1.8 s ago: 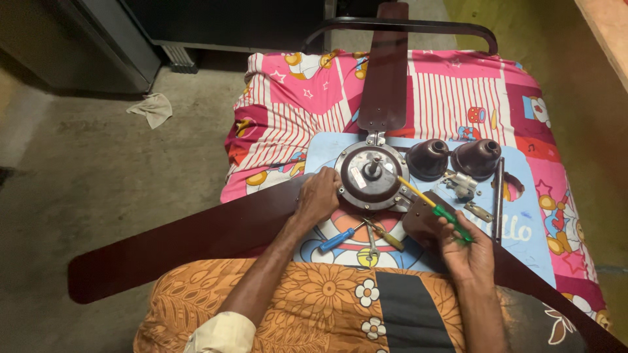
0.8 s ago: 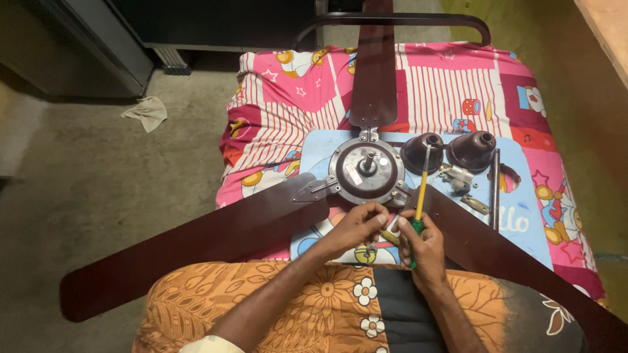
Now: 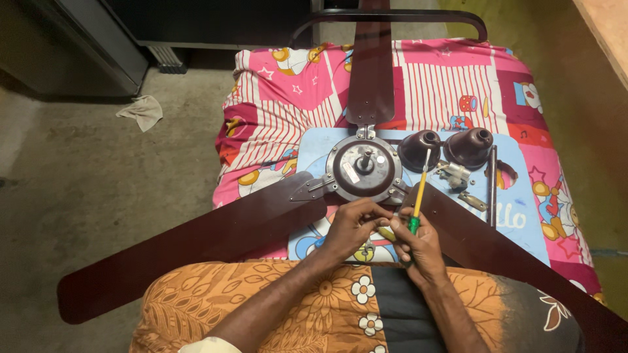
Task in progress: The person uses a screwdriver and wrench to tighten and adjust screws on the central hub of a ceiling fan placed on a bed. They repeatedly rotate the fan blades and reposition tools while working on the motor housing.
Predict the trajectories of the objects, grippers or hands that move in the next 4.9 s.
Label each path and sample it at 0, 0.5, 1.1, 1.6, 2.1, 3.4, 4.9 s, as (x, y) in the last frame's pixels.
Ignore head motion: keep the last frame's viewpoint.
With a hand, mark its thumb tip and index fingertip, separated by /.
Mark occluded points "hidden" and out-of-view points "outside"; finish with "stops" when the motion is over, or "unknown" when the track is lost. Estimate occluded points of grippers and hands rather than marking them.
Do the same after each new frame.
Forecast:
green-handled screwdriver with yellow shaft: (417, 211) (422, 211) (415, 208) (504, 176) (494, 167) (372, 188) (331, 157)
maroon fan blade: (189, 247) (189, 247) (189, 247) (189, 247) (189, 247) (150, 262) (145, 268)
left hand: (388, 222)/(391, 214) (388, 226)/(385, 216) (387, 227)/(386, 222) (341, 198)/(337, 180) (333, 204)/(324, 170) (324, 188)/(319, 171) (337, 197)/(324, 177)
right hand: (397, 223)/(401, 212) (395, 223)/(404, 214) (390, 223)/(398, 212) (477, 186)/(490, 178) (484, 187)/(492, 173) (380, 200)/(386, 186) (329, 156)/(335, 136)

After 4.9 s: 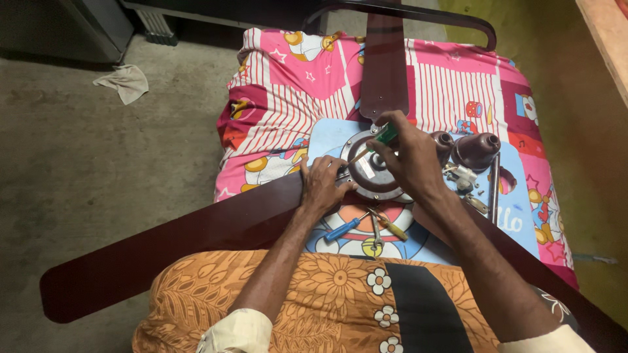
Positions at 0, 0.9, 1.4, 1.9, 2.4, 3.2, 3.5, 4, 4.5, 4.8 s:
green-handled screwdriver with yellow shaft: (373, 146) (370, 138) (355, 145) (351, 153) (353, 158) (364, 144) (362, 145) (345, 153) stops
maroon fan blade: (177, 247) (183, 239) (187, 239) (188, 239) (193, 240) (184, 227) (181, 225) (185, 225) (186, 229) (193, 182)
left hand: (357, 187)/(346, 165) (351, 197)/(343, 164) (336, 186)/(339, 165) (337, 186)/(340, 165) (337, 185)/(339, 166) (340, 186)/(341, 163) (340, 186)/(341, 162) (338, 183)/(339, 163) (333, 181)/(338, 164) (327, 179)/(338, 166)
right hand: (371, 145)/(380, 125) (357, 145)/(367, 124) (340, 144)/(354, 133) (352, 119)/(355, 148) (361, 109)/(365, 141) (372, 106)/(372, 129) (369, 107)/(369, 131) (338, 110)/(342, 134) (347, 97)/(349, 133) (327, 109)/(335, 142)

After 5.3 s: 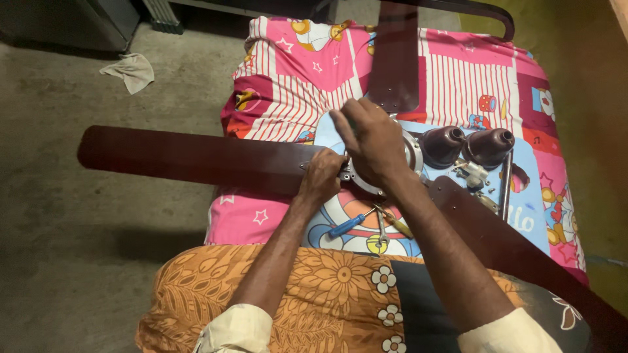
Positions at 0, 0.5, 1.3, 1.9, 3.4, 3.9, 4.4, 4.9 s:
green-handled screwdriver with yellow shaft: (354, 144) (356, 143) (356, 136) (356, 131) (357, 135) (353, 132) (354, 136) (355, 140)
maroon fan blade: (204, 160) (203, 172) (211, 174) (201, 178) (200, 193) (208, 201) (211, 201) (215, 200)
left hand: (335, 170)/(346, 160) (336, 173)/(347, 160) (339, 190)/(344, 152) (326, 189)/(338, 154) (323, 207)/(340, 161) (325, 208)/(341, 160) (327, 206)/(339, 160) (350, 174)/(343, 154)
right hand: (335, 114)/(349, 122) (350, 123)/(367, 120) (346, 129)/(360, 117) (353, 132)/(357, 122) (346, 122)/(359, 109) (342, 133)/(347, 113) (334, 146)/(329, 130) (348, 149)/(342, 129)

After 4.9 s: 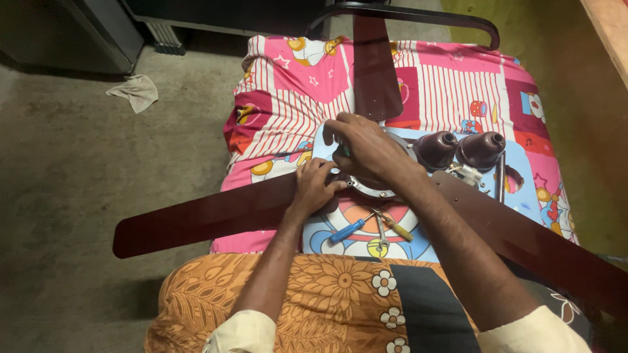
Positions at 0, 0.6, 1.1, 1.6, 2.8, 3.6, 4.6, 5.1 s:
green-handled screwdriver with yellow shaft: (345, 150) (347, 151) (348, 147) (354, 146) (447, 182) (447, 192) (438, 194) (438, 195)
left hand: (346, 184)/(338, 165) (343, 176)/(343, 170) (345, 175)/(341, 170) (346, 175)/(342, 169) (351, 174)/(347, 167) (355, 169)/(346, 169) (351, 177)/(351, 168) (350, 174)/(349, 170)
right hand: (339, 158)/(333, 140) (351, 157)/(334, 143) (344, 152)/(335, 134) (345, 145)/(346, 128) (486, 185)/(490, 193) (469, 207)/(463, 202) (443, 206)/(440, 195) (443, 207)/(438, 196)

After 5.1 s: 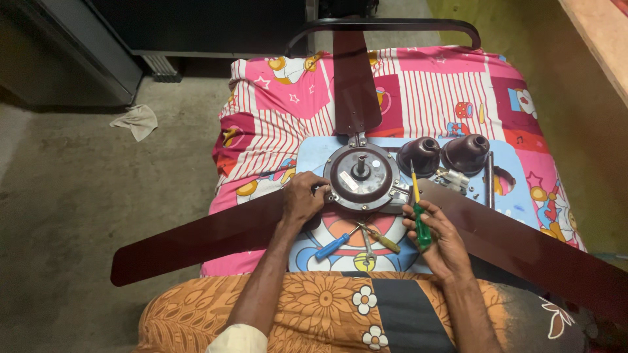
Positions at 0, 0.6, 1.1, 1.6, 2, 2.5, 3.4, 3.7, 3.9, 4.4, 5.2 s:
green-handled screwdriver with yellow shaft: (417, 203) (408, 204) (408, 204) (407, 204) (407, 203) (406, 203) (406, 204) (406, 203) (405, 203) (410, 207) (344, 214)
left hand: (328, 187)/(327, 183) (331, 184)/(322, 187) (333, 183)/(323, 180) (333, 179)/(324, 183) (336, 183)/(322, 185) (328, 189)/(330, 182) (329, 184)/(323, 186) (330, 183)/(321, 186) (330, 183)/(321, 186) (329, 180)/(325, 185) (327, 196)/(334, 200)
right hand: (423, 215)/(418, 204) (414, 223)/(408, 206) (413, 224)/(408, 207) (414, 223)/(407, 207) (414, 223)/(408, 207) (414, 223)/(408, 207) (413, 223)/(407, 207) (414, 223)/(406, 208) (413, 222)/(406, 208) (411, 229)/(412, 202) (336, 220)/(336, 211)

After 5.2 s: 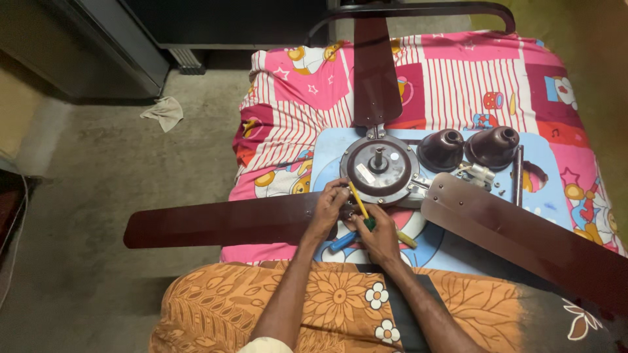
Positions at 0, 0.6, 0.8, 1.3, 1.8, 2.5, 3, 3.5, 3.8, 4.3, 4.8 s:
green-handled screwdriver with yellow shaft: (363, 211) (368, 207) (365, 209) (363, 206) (520, 189) (507, 185) (508, 180) (386, 218) (348, 226) (346, 227) (342, 225)
maroon fan blade: (231, 223) (228, 220) (222, 222) (221, 219) (220, 219) (222, 222) (225, 225) (223, 221) (223, 219) (230, 222) (247, 154)
left hand: (346, 192)/(354, 197) (350, 200)/(356, 203) (350, 204)/(352, 206) (352, 206)/(355, 207) (346, 211)/(353, 201) (344, 211)/(353, 195) (344, 207)/(350, 193) (325, 198)/(324, 182) (319, 196)/(322, 189) (243, 214)/(214, 227) (292, 191)/(277, 181)
right hand: (355, 216)/(355, 207) (355, 209)/(358, 202) (353, 211)/(357, 203) (354, 214)/(358, 206) (501, 179)/(503, 173) (503, 194)/(505, 187) (504, 191)/(509, 179) (387, 227)/(387, 217) (349, 234)/(346, 215) (349, 236)/(347, 220) (348, 235)/(348, 221)

